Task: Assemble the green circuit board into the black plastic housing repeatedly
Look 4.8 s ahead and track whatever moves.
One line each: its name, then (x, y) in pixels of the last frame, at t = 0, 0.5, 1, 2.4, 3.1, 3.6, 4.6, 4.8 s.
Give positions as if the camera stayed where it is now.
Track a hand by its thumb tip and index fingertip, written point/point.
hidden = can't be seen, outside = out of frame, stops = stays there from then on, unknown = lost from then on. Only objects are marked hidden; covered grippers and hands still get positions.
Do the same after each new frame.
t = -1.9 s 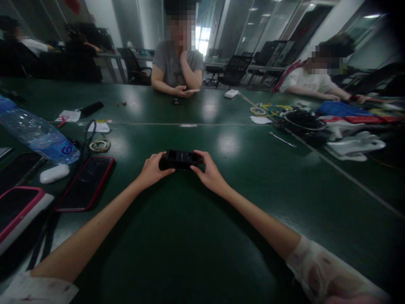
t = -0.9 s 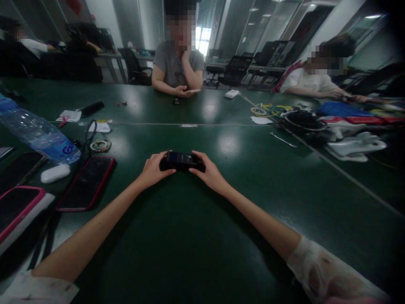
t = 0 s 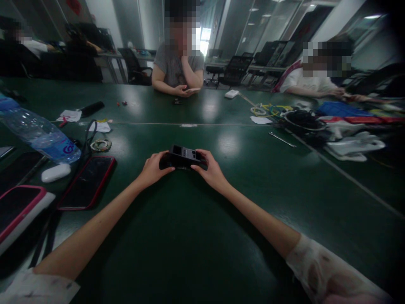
black plastic housing: (186, 157) (202, 144) (207, 149) (207, 152) (198, 146) (186, 155) (183, 160) (183, 160)
right hand: (193, 166)/(196, 151) (204, 156)/(214, 145) (208, 157)/(217, 148) (207, 159)/(216, 151) (202, 158)/(209, 144) (195, 164)/(197, 148) (192, 166)/(199, 147) (191, 167)/(197, 149)

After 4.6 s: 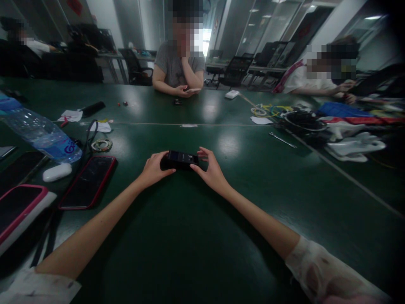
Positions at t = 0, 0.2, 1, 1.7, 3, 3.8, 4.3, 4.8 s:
black plastic housing: (184, 160) (183, 161) (184, 161) (186, 157) (206, 152) stops
right hand: (193, 166)/(199, 147) (191, 167)/(197, 149) (192, 169)/(194, 154) (193, 166)/(197, 152) (206, 157)/(218, 148) (207, 156)/(218, 147) (204, 159)/(215, 149) (206, 159)/(215, 150)

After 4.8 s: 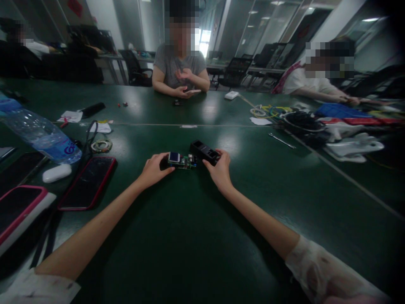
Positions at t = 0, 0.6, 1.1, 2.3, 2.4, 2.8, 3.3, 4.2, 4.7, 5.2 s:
black plastic housing: (206, 153) (203, 146) (188, 156) (183, 162) (183, 161) (184, 160) (190, 152) (205, 152) stops
right hand: (205, 160)/(215, 151) (206, 157)/(214, 145) (196, 164)/(199, 147) (192, 169)/(193, 155) (192, 169)/(194, 155) (193, 167)/(195, 154) (196, 163)/(202, 149) (205, 158)/(214, 150) (206, 159)/(217, 148) (206, 161)/(213, 149)

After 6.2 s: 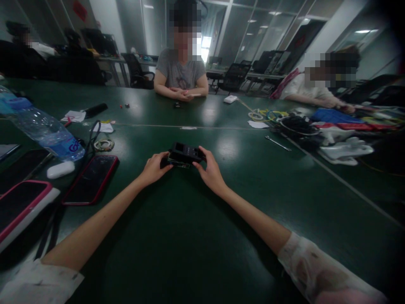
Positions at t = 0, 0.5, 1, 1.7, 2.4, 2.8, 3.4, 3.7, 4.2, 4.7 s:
black plastic housing: (187, 154) (183, 158) (183, 160) (182, 160) (186, 158) (190, 153) (203, 150) (203, 153) stops
right hand: (195, 163)/(198, 146) (192, 166)/(192, 151) (190, 168)/(195, 150) (191, 169)/(193, 153) (192, 166)/(196, 151) (196, 162)/(202, 148) (205, 159)/(213, 150) (204, 160)/(211, 151) (210, 154)/(217, 148) (205, 157)/(211, 150)

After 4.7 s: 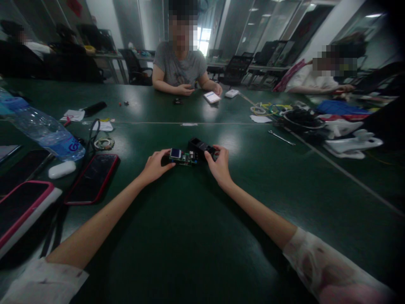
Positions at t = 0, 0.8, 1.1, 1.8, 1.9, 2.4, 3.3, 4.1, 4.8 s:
black plastic housing: (202, 149) (203, 144) (189, 149) (184, 157) (184, 157) (184, 157) (186, 156) (199, 143) (205, 150)
right hand: (207, 153)/(213, 146) (206, 153)/(213, 142) (197, 159)/(201, 143) (192, 164)/(193, 149) (193, 161)/(196, 147) (200, 154)/(197, 150) (193, 164)/(196, 150) (202, 155)/(211, 143) (205, 155)/(215, 146)

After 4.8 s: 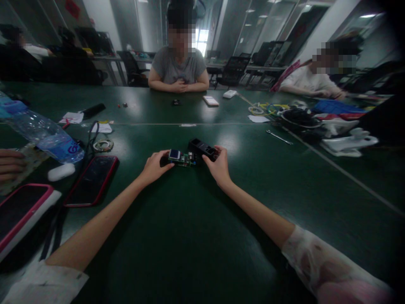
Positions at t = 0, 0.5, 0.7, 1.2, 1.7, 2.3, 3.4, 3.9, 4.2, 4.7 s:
black plastic housing: (204, 150) (204, 151) (204, 151) (204, 151) (201, 145) (191, 148) (184, 158) stops
right hand: (204, 155)/(213, 146) (204, 157)/(213, 147) (205, 157)/(213, 147) (205, 156)/(213, 147) (203, 154)/(210, 145) (197, 160)/(204, 145) (192, 164)/(194, 149) stops

